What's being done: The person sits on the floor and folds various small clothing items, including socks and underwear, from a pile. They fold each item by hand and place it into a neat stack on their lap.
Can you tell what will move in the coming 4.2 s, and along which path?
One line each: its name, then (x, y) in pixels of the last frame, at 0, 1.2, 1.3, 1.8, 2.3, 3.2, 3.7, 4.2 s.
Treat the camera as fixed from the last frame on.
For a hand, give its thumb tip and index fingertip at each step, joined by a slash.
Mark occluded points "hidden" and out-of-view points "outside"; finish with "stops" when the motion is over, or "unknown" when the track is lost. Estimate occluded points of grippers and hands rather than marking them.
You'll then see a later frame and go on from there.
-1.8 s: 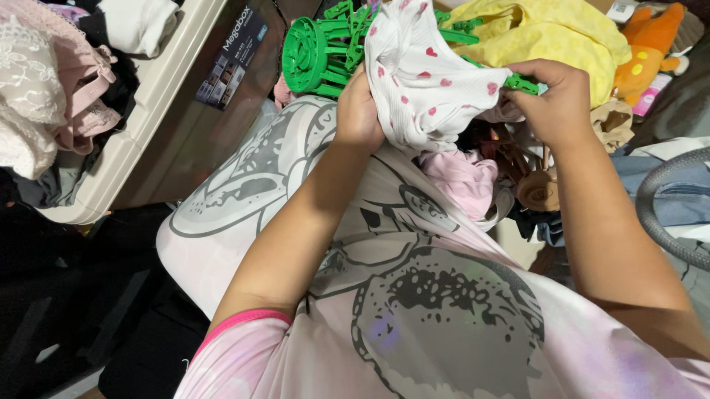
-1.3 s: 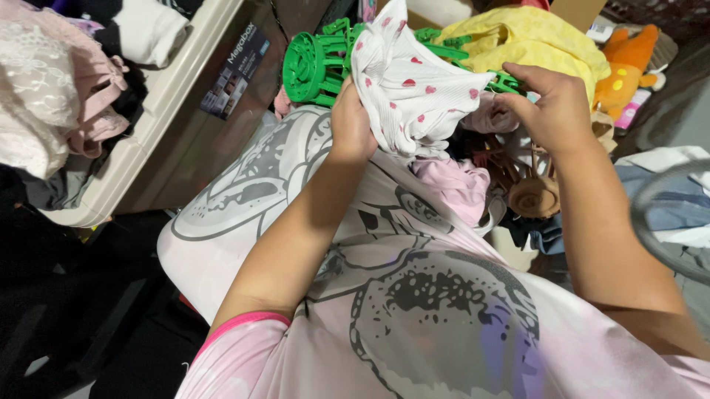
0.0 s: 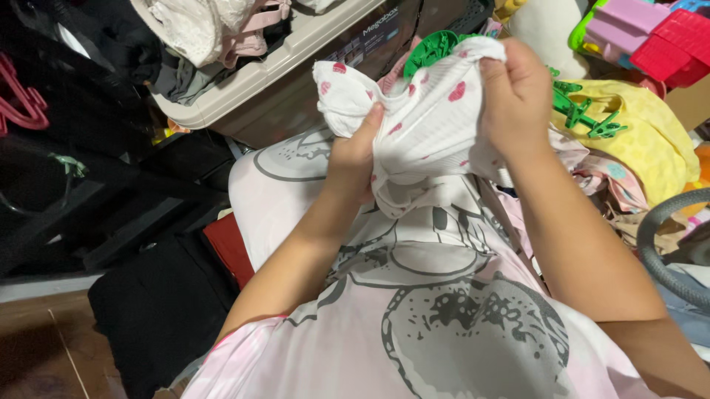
white underwear with pink hearts: (419, 116) (349, 133) (332, 167) (399, 277) (497, 136) (675, 166) stops
green plastic clip hanger: (455, 47) (455, 47) (455, 47) (455, 47) (455, 47) (517, 87) (505, 96) (504, 94)
purple underwear: hidden hidden hidden hidden hidden (485, 144) (474, 157) (481, 156)
left hand: (379, 110)/(395, 103) (304, 135)/(349, 105) (265, 157)/(310, 112) (289, 168)/(320, 126) (482, 115)/(496, 104) (464, 117)/(471, 110) (465, 120)/(471, 113) (469, 119)/(469, 116)
right hand: (488, 55)/(474, 59) (426, 138)/(425, 136) (442, 147)/(437, 144) (408, 169)/(401, 157) (533, 126)/(523, 108) (473, 149)/(485, 135) (478, 132)/(476, 133) (489, 128)/(496, 126)

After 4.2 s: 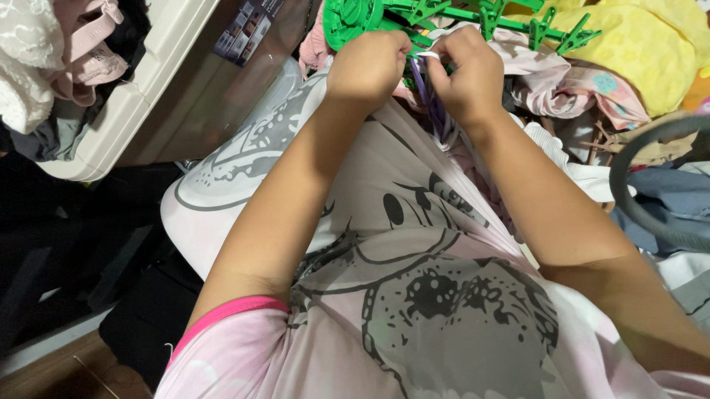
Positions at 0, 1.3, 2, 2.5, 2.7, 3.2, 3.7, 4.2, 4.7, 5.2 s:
green plastic clip hanger: (433, 11) outside outside stops
purple underwear: (429, 98) (422, 93) (421, 80) (420, 85) (415, 86) (406, 86) (406, 79) (425, 82) (435, 121) (435, 121)
left hand: (402, 54)/(403, 49) (400, 53)/(404, 47) (406, 43)/(397, 42) (391, 35)/(390, 40) (393, 32)/(392, 38) (385, 42)/(385, 45) (389, 43)/(386, 43) (403, 64)/(400, 58) (393, 48)/(393, 34) (393, 32)/(397, 23)
right hand: (432, 58)/(439, 53) (419, 44)/(419, 46) (424, 33)/(425, 32) (408, 28)/(410, 28) (404, 28)/(407, 29) (405, 33)/(406, 34) (404, 26)/(405, 27) (432, 41)/(431, 41) (437, 65)/(441, 56) (416, 37)/(416, 38)

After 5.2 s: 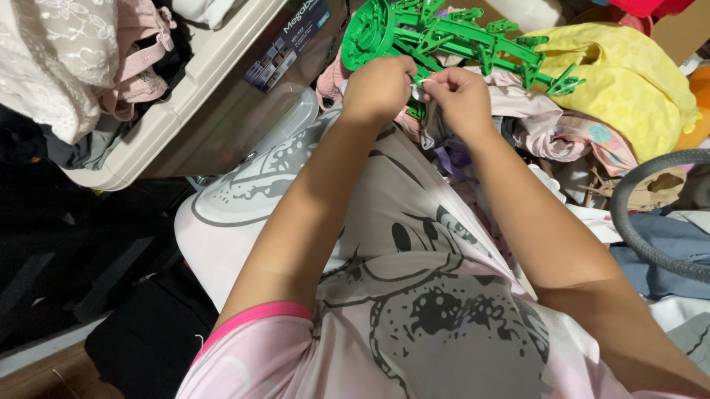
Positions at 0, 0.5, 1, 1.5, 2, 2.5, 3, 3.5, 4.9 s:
green plastic clip hanger: (438, 39) (438, 36) (434, 33) (423, 34) (423, 34) (422, 30) (424, 33) (424, 31) (426, 40)
white and lavender underwear: (433, 120) (432, 121) (426, 123) (417, 126) (417, 129) (418, 126) (416, 123) (410, 118) (499, 143)
left hand: (406, 79)/(410, 72) (417, 89)/(407, 94) (403, 84)/(397, 81) (381, 78)/(380, 80) (390, 81)/(384, 78) (402, 84)/(389, 77) (386, 77)/(385, 77) (373, 76)/(373, 78) (383, 104)/(388, 79)
right hand: (426, 84)/(426, 85) (428, 75)/(426, 77) (415, 70)/(417, 72) (403, 73)/(405, 73) (398, 64)/(401, 61) (397, 62)/(396, 63) (408, 74)/(411, 75) (395, 62)/(398, 64) (389, 114)/(391, 106)

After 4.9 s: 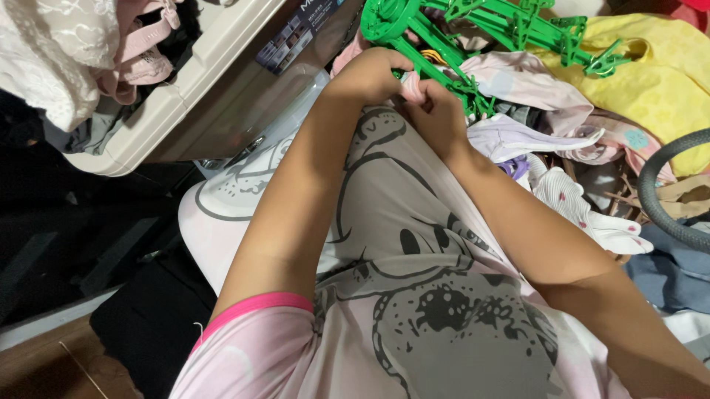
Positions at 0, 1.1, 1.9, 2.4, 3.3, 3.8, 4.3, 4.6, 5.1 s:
green plastic clip hanger: (449, 22) (449, 19) (458, 16) (465, 14) (465, 16) (463, 19) (460, 13) (461, 7) (460, 19)
pink and orange patterned underwear: (413, 89) (406, 93) (409, 96) (415, 96) (419, 98) (418, 99) (414, 96) (413, 96) (414, 104)
left hand: (399, 90)/(406, 64) (406, 73)/(399, 72) (405, 69)/(391, 69) (417, 64)/(400, 71) (416, 71)/(417, 74) (405, 74)/(408, 75) (409, 80)/(404, 82) (418, 71)/(416, 73) (415, 88)/(409, 90)
right hand: (405, 102)/(408, 93) (410, 86)/(422, 59) (409, 83)/(425, 59) (421, 68)/(426, 54) (421, 81)/(434, 70) (421, 76)/(420, 80) (417, 85)/(419, 89) (418, 80)/(424, 75) (421, 85)/(422, 84)

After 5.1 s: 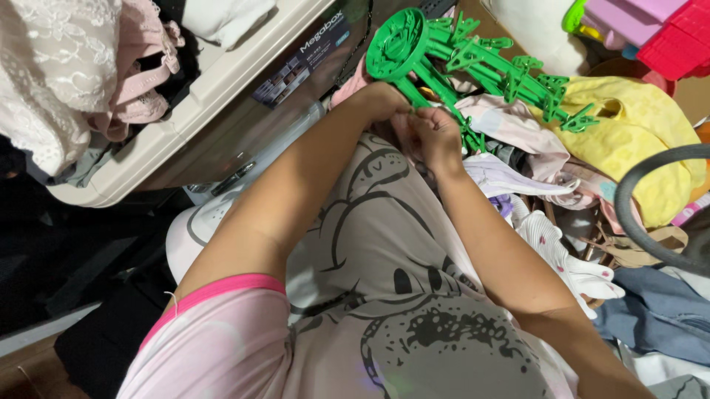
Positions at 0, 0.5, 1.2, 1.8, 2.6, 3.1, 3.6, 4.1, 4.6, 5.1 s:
green plastic clip hanger: (455, 53) (456, 55) (452, 51) (475, 60) (472, 69) (461, 58) (477, 64) outside (517, 57) (512, 61)
pink and orange patterned underwear: (406, 133) (404, 134) (473, 150) (496, 208) (482, 234) stops
light pink underwear with pink trim: hidden hidden hidden hidden hidden (391, 126) (386, 111) (379, 89) (403, 108) (405, 115)
left hand: (409, 115)/(403, 116) (404, 124)/(398, 118) (379, 101)/(382, 97) (436, 115)/(442, 114) (433, 107)/(446, 71) (383, 73)/(381, 45) (381, 93)/(392, 81) (379, 74)/(364, 36) (399, 73)/(399, 70) (402, 79)/(402, 75)
right hand: (414, 116)/(414, 114) (409, 124)/(412, 113) (499, 136)/(499, 132) (480, 213)/(472, 202) (500, 173)/(501, 169) (546, 139)/(570, 120) (417, 94)/(428, 83) outside (516, 76)/(512, 65) (504, 94)/(521, 83)

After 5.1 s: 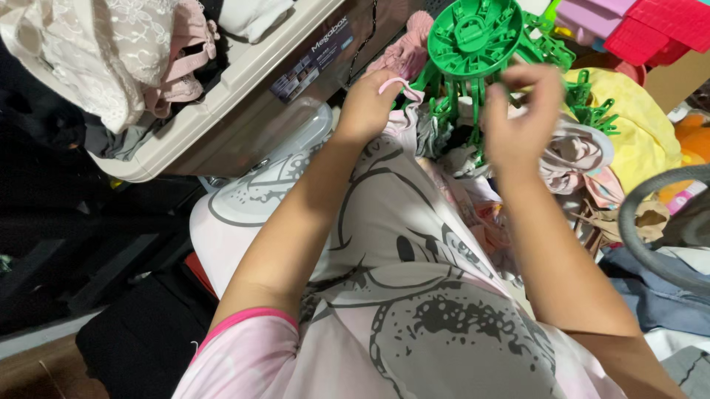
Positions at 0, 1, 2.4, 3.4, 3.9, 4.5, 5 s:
green plastic clip hanger: (494, 61) (502, 57) (512, 36) (509, 43) (510, 28) (516, 37) (503, 44)
light pink underwear with pink trim: (403, 116) (397, 111) (412, 107) (411, 112) (416, 110) (420, 114) (422, 113)
left hand: (399, 84)/(399, 81) (406, 88)/(406, 89) (411, 66)/(413, 54) (416, 71)/(424, 72) (419, 77)/(424, 77) (423, 77)/(428, 72) (422, 73)/(423, 70)
right hand: (489, 90)/(503, 79) (415, 93)/(418, 87) (427, 75)/(430, 66) (422, 77)/(431, 79) (441, 77)/(444, 78) (446, 81)/(449, 78) (448, 80)/(450, 79)

